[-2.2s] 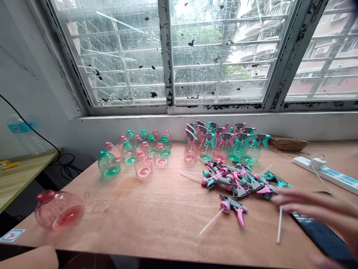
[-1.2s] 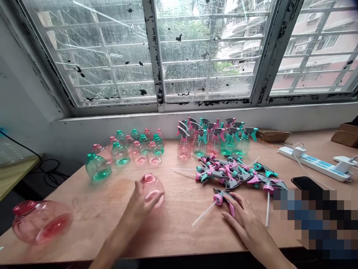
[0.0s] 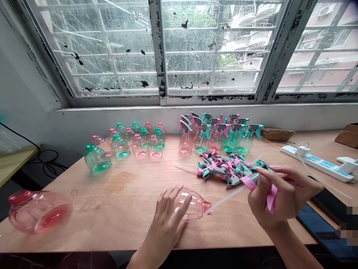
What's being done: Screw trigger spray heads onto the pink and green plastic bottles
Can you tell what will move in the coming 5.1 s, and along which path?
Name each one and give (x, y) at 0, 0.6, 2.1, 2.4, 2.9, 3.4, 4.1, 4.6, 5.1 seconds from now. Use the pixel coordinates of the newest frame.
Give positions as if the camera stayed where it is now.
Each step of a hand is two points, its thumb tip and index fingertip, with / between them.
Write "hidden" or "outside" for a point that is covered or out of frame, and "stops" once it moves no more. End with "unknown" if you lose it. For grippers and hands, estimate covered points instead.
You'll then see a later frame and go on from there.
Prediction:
translucent pink plastic bottle: (190, 205) (193, 206) (197, 208) (198, 206) (200, 209) (198, 210) stops
pink and grey trigger spray head: (260, 185) (260, 187) (237, 206) (238, 210) (239, 207) stops
left hand: (178, 212)/(192, 197) (184, 212)/(197, 200) (193, 227)/(180, 186) (194, 228)/(179, 185) (196, 231)/(180, 186) (195, 234)/(179, 187) (195, 238)/(180, 188) (194, 239)/(180, 190) (192, 237)/(178, 190)
right hand: (266, 172)/(263, 164) (255, 175)/(253, 173) (221, 209)/(217, 198) (221, 213)/(223, 217) (224, 208)/(223, 217) (224, 210)/(226, 223) (224, 208)/(224, 223) (223, 210)/(223, 223) (223, 210)/(221, 220)

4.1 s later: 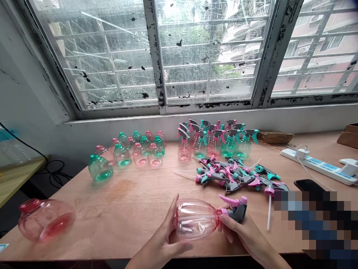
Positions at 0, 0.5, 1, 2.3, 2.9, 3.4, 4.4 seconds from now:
right hand: (220, 213)/(221, 229) (219, 216)/(220, 229) (219, 216)/(218, 226) (220, 215)/(220, 229) (220, 216)/(217, 220) (220, 216)/(214, 214) (220, 215)/(223, 228)

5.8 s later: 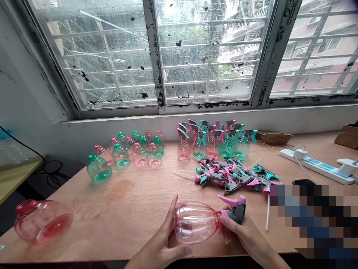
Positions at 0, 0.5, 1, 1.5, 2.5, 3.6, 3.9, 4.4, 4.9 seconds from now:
left hand: (188, 250)/(176, 197) (187, 249)/(176, 199) (187, 251)/(175, 197) (187, 249)/(175, 197) (186, 245)/(176, 198) (186, 243)/(176, 197) (187, 246)/(178, 199) stops

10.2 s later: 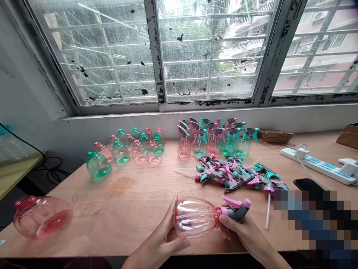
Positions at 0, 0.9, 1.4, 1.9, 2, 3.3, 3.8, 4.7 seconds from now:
right hand: (222, 215)/(219, 217) (220, 215)/(218, 214) (220, 215)/(216, 210) (220, 215)/(216, 214) (219, 214)/(216, 217) (220, 215)/(217, 220) (220, 215)/(218, 221) (218, 214)/(218, 226)

